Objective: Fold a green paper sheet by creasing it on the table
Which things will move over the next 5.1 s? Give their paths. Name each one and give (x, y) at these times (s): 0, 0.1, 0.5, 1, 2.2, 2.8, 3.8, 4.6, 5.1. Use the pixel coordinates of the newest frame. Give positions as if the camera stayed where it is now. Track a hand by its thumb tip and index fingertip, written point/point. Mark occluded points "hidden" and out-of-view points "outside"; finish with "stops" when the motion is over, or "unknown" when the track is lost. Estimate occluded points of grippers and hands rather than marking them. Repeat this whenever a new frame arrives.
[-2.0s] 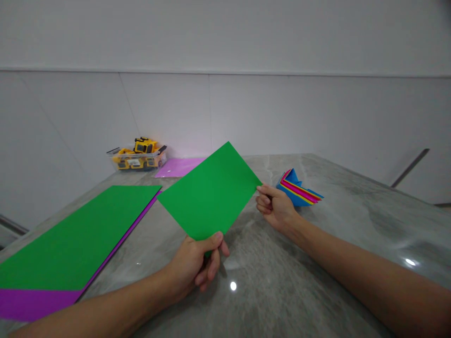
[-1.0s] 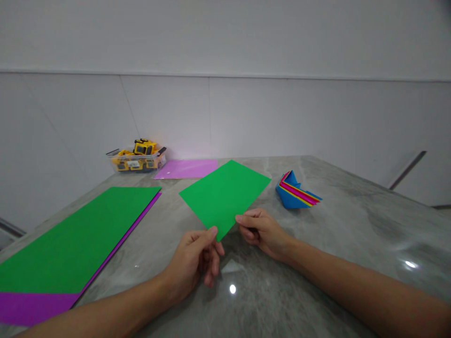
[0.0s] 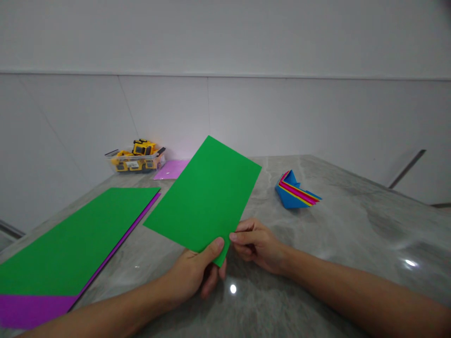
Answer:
folded green paper sheet: (205, 199) (206, 199) (209, 201) (213, 200) (211, 255) (202, 263) stops
left hand: (222, 237)/(223, 280) (223, 238)/(221, 281) (222, 238)/(223, 277) (221, 237)/(229, 254) (243, 293)/(248, 265) (230, 269)/(226, 228) (231, 296)/(226, 229) (232, 316)/(236, 239) (232, 315)/(236, 238)
right hand: (230, 238)/(243, 247) (232, 234)/(245, 244) (235, 224)/(249, 237) (239, 220)/(256, 238) (235, 226)/(231, 224) (247, 302)/(250, 293) (254, 305)/(259, 308) (247, 277)/(257, 285) (255, 304)/(266, 310)

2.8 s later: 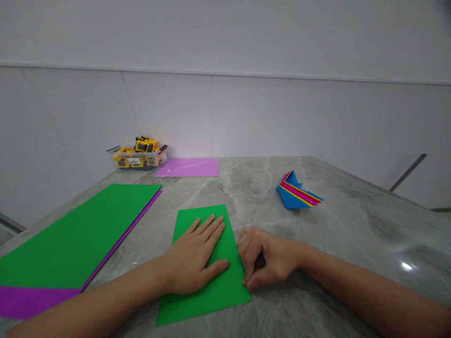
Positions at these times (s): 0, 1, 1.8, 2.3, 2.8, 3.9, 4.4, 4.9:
left hand: (231, 266)/(227, 226) (232, 293)/(227, 227) (233, 312)/(237, 237) (232, 311)/(237, 236) (230, 317)/(244, 292) (227, 315)/(243, 291) (228, 316)/(242, 289) (232, 316)/(241, 287)
right hand: (248, 299)/(251, 290) (254, 302)/(259, 305) (247, 275)/(258, 283) (255, 302)/(266, 307) (255, 295)/(266, 301) (237, 244)/(246, 249) (227, 214)/(231, 217) (223, 205)/(226, 210)

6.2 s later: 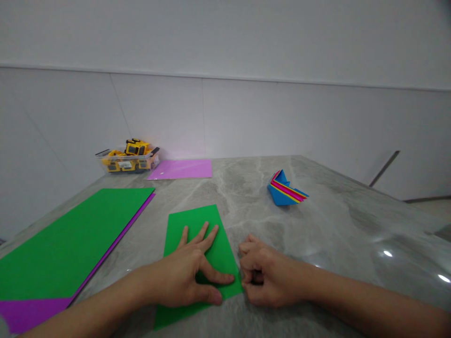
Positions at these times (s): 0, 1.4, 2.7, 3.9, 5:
right hand: (250, 288)/(257, 289) (255, 296)/(261, 295) (247, 288)/(254, 290) (229, 226)/(234, 225) (224, 217)/(227, 211)

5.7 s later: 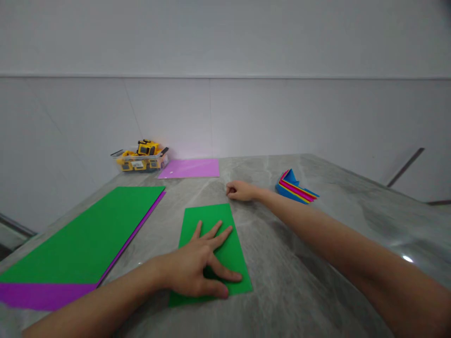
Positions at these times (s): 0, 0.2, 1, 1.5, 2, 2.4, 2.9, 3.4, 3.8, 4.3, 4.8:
folded green paper sheet: (211, 250) (215, 247) (214, 245) (221, 221) (214, 237) (211, 236) (208, 237) (197, 277) (203, 279) (195, 237) (203, 216)
left hand: (229, 304)/(243, 282) (232, 295)/(249, 267) (231, 295)/(245, 263) (203, 240)/(210, 225) (205, 242)/(212, 233) (191, 222)/(199, 226) (196, 215)/(198, 221) (199, 227)/(202, 229) (202, 230)/(214, 233) (184, 241)/(209, 242) (188, 212)/(187, 203)
right hand: (230, 198)/(229, 198) (229, 209)/(232, 204) (232, 202)/(232, 193) (252, 181)/(231, 189) (229, 236)/(204, 223) (223, 251)/(202, 231) (221, 258)/(198, 233) (222, 285)/(200, 225) (221, 271)/(200, 231) (214, 245)/(211, 225) (223, 226)/(220, 225)

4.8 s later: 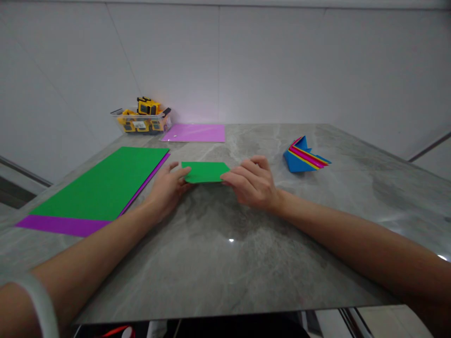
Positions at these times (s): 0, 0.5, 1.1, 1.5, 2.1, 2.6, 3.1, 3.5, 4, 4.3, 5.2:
folded green paper sheet: (206, 173) (206, 177) (214, 184) (215, 194) (218, 192) (221, 196) (232, 196) (231, 194) (231, 200) stops
left hand: (191, 169)/(190, 162) (199, 176)/(197, 160) (208, 198)/(214, 176) (217, 203)/(214, 182) (215, 191)/(209, 200) (215, 191)/(212, 175) (213, 195)/(210, 208) (208, 199)/(214, 193) (208, 198)/(212, 197) (210, 203)/(211, 199) (205, 190)/(210, 194)
right hand: (226, 181)/(223, 179) (224, 195)/(216, 194) (226, 182)/(223, 174) (225, 182)/(229, 177) (226, 175)/(229, 176) (224, 178)/(220, 163) (224, 196)/(216, 176) (219, 193)/(221, 176) (220, 202)/(214, 182) (219, 200)/(213, 187) (215, 211)/(209, 183)

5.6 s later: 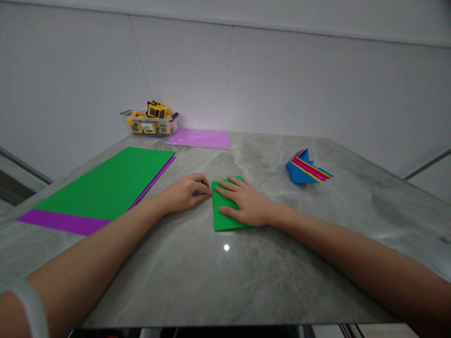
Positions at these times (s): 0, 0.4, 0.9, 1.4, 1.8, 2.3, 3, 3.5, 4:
folded green paper sheet: (233, 205) (232, 204) (231, 205) (229, 204) (230, 203) (242, 210) (244, 221) stops
right hand: (220, 210)/(215, 188) (218, 209)/(215, 187) (218, 212)/(213, 189) (216, 211)/(214, 187) (218, 206)/(218, 184) (235, 214)/(227, 189) (236, 222)/(225, 196) stops

